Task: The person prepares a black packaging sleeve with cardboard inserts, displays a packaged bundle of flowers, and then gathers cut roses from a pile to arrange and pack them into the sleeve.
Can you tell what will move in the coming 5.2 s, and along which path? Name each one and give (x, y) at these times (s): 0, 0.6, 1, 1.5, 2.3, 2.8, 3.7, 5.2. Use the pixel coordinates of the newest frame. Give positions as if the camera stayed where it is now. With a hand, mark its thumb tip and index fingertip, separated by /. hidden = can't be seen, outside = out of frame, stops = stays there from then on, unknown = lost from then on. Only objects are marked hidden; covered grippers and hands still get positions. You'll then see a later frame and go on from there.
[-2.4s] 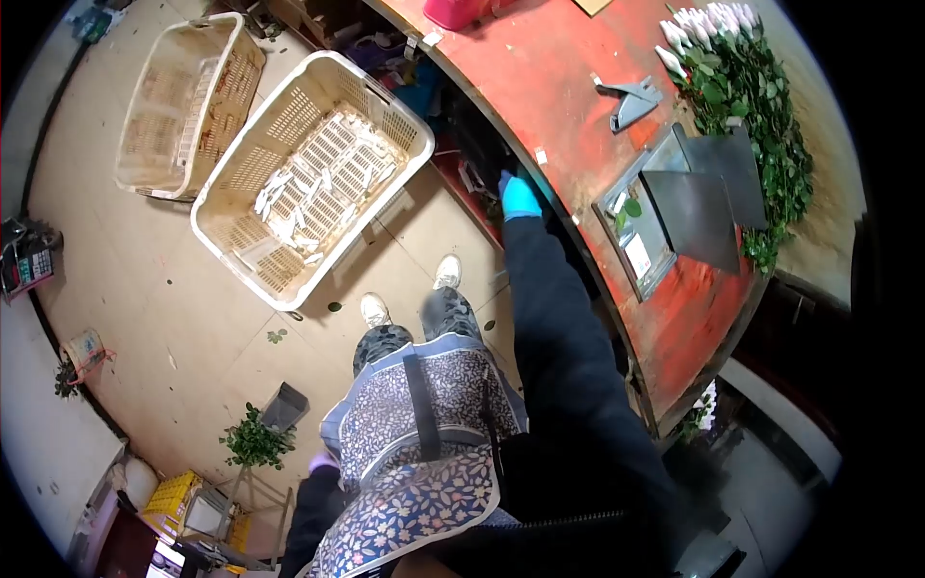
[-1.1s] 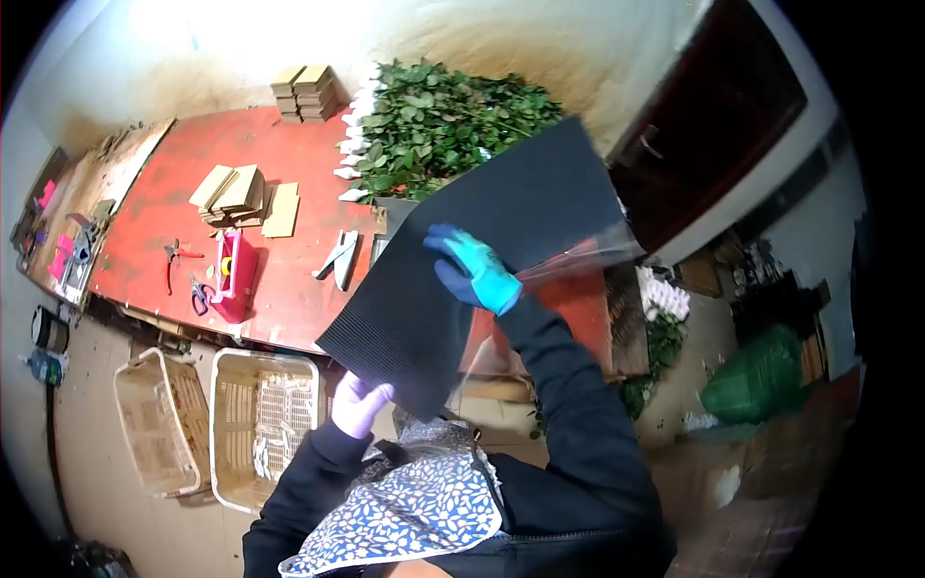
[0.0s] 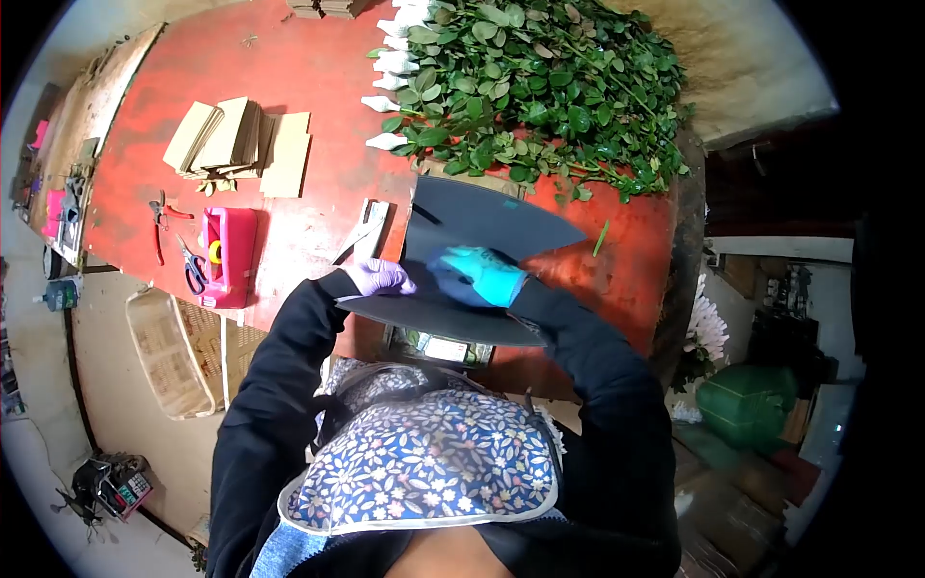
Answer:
black corrugated packaging sleeve: (460, 272) (453, 269) (451, 265) (461, 291) (444, 292) (428, 281) (466, 286) (515, 288)
brown cardboard insert: (291, 152) (291, 152) (293, 137) (420, 259) (438, 276) (433, 266) (433, 266) hidden
left hand: (402, 275)/(413, 286) (333, 190)/(318, 180) (292, 169)/(274, 148) (396, 268)/(401, 267) (426, 284)/(422, 289) (426, 277)/(421, 282) (408, 290)/(401, 277) (436, 284)/(440, 273)
right hand: (448, 288)/(436, 268) (449, 285)/(441, 250) (446, 286)/(439, 249) (460, 286)/(448, 258) (454, 289)/(445, 265) (454, 287)/(446, 257) (453, 285)/(439, 261) (546, 351)/(558, 343)

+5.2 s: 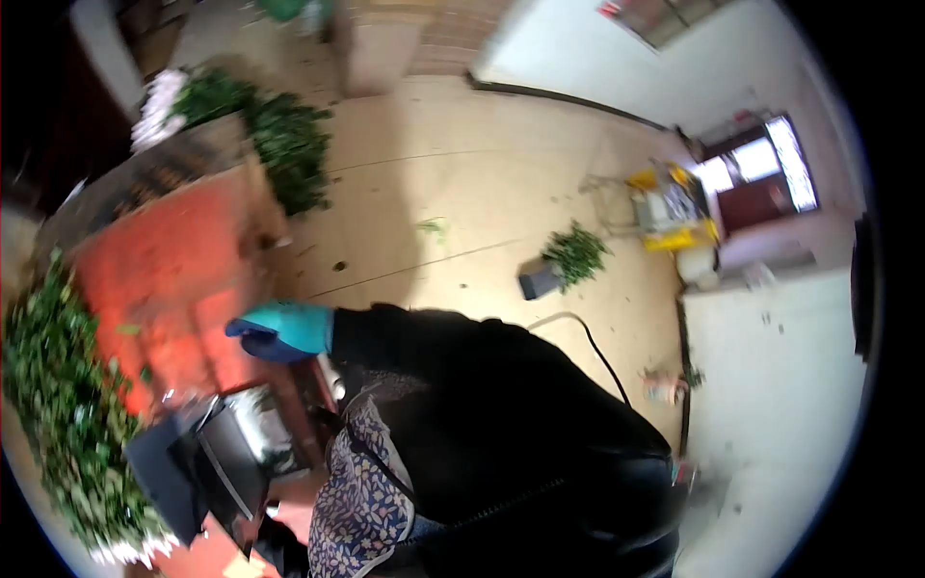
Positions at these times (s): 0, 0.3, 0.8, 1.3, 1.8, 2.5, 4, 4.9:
black-wrapped bundle of pink roses: (552, 272) (552, 272) (552, 272) (552, 272) (530, 256) (604, 224) (620, 228) (616, 217)
left hand: (280, 425)/(270, 420) (306, 380)/(297, 377) (393, 300)/(382, 301) (514, 211)/(504, 214) (521, 237)/(510, 249) (605, 189)/(599, 203) (623, 193)/(619, 206) (617, 186)/(618, 200)
right hand: (250, 351)/(236, 338) (413, 315)/(405, 309) (540, 281)/(529, 284) (551, 278)/(544, 284) (545, 265)/(533, 262) (630, 237)/(622, 237) (636, 238)/(636, 237) (641, 238)/(638, 231)

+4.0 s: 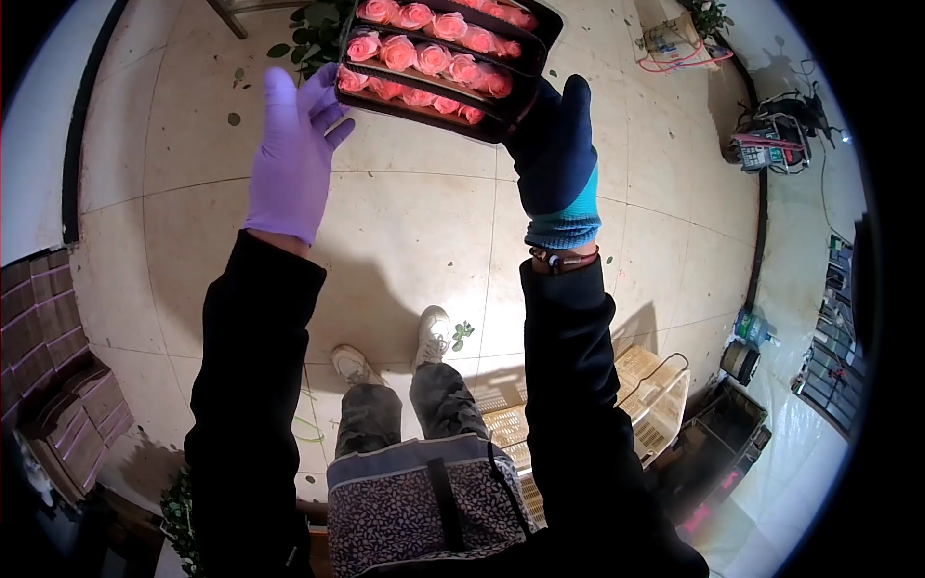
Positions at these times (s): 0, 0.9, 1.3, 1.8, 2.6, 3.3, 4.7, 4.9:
black-wrapped bundle of pink roses: (438, 58) (391, 45) (382, 48) (391, 87) (371, 194) (371, 194) (369, 270) (368, 275)
left hand: (265, 71)/(342, 69) (236, 66)/(315, 57) (230, 55)/(307, 57) (243, 115)/(311, 107) (321, 329)/(322, 326) (349, 505)/(354, 503) (398, 415)/(412, 403) (400, 417)/(416, 405)
right hand: (535, 100)/(522, 73) (557, 83)/(508, 50) (575, 75)/(501, 46) (547, 138)/(492, 109) (490, 315)/(480, 316) (440, 266)/(446, 255) (368, 283)/(378, 253) (366, 285)/(376, 254)

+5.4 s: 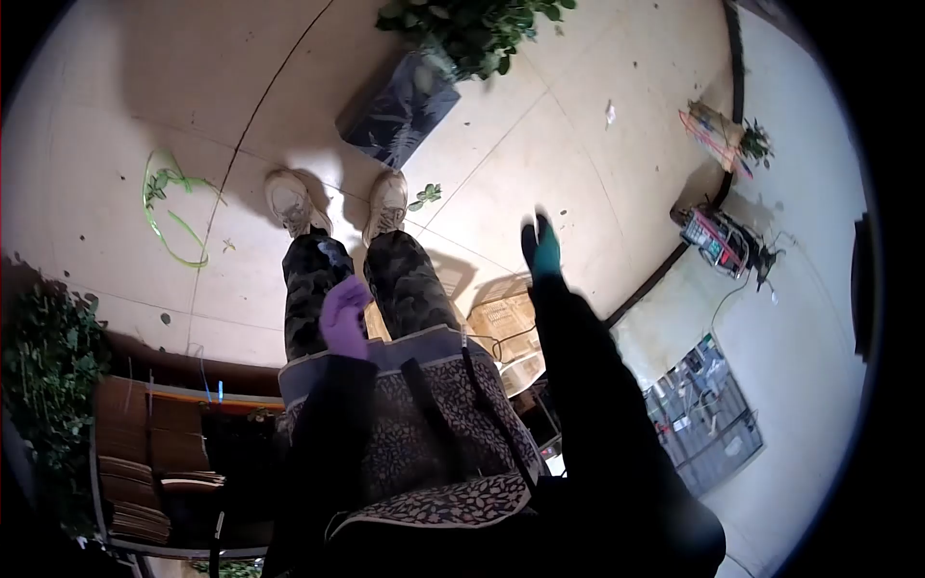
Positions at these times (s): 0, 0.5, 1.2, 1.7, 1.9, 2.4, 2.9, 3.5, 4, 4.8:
right hand: (524, 225)/(537, 212) (513, 395)/(513, 395) (477, 308)/(471, 296) (224, 515)/(235, 519) (239, 577)/(235, 568) outside outside (303, 572)/(304, 565) outside (297, 575)/(295, 572)

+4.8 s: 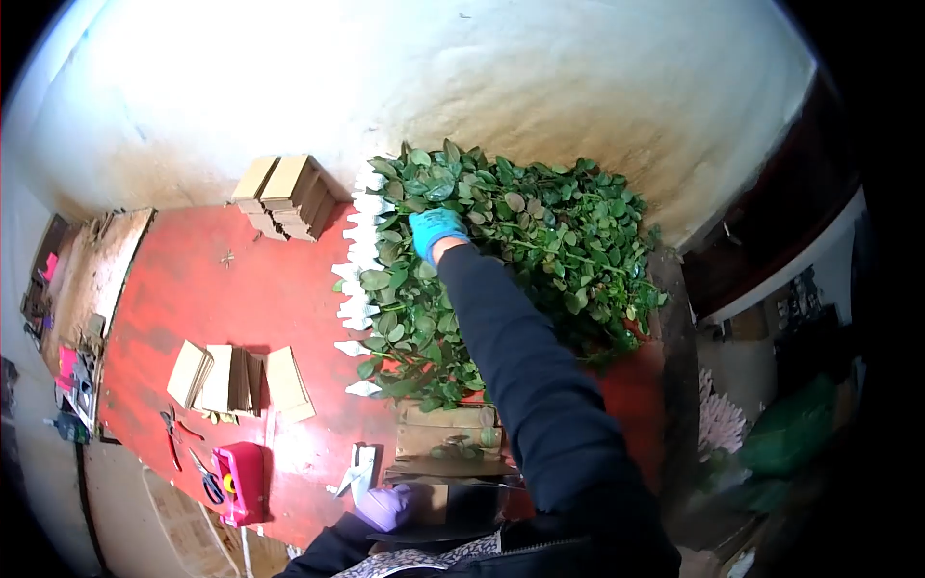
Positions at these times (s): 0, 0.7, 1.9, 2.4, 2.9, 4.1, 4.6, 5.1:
bunch of cut roses with white-netted buds: (441, 211) (449, 207) (451, 229) (439, 294) (436, 302) (434, 303) (482, 188) (450, 284)
left hand: (414, 507)/(417, 495) (416, 508)/(416, 497) (415, 508)/(420, 487) (388, 514)/(389, 507) (349, 423)/(357, 411) (375, 296)/(361, 254) (371, 286)/(358, 256) (370, 295)/(355, 254)
right hand: (421, 228)/(421, 227) (447, 221)/(454, 199) (461, 240)/(455, 231) (459, 286)/(452, 271) (456, 302)/(448, 275) (443, 226)/(435, 215) (473, 213)/(470, 197) (458, 287)/(445, 262)

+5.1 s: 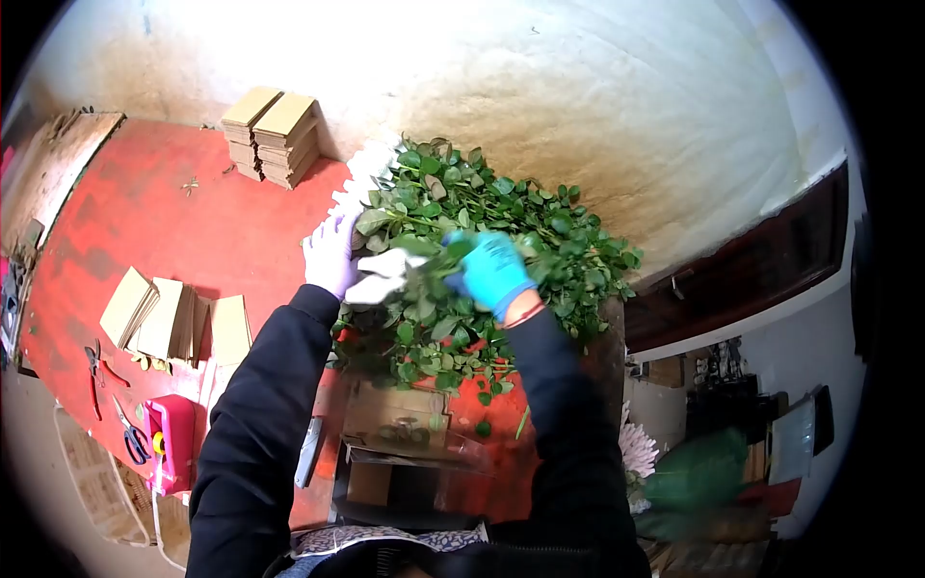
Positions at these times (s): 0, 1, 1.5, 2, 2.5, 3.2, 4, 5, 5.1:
bunch of cut roses with white-netted buds: (441, 267) (688, 204) (601, 204) (424, 314) (391, 320) (610, 335) (596, 420) (450, 376) (450, 374)
left hand: (354, 259)/(353, 212) (353, 252)/(356, 216) (360, 253)/(356, 216) (359, 248)/(357, 212) (356, 251)/(353, 214) (365, 243)/(360, 212) (373, 261)/(376, 239) (415, 375)/(435, 372) (415, 361)/(432, 361)
right hand: (454, 272)/(447, 245) (671, 207)/(671, 193) (593, 205)/(598, 189) (444, 308)/(431, 280) (415, 316)/(403, 302) (662, 338)/(656, 315) (617, 415)/(616, 392) (478, 379)/(463, 359) (479, 373)/(467, 357)

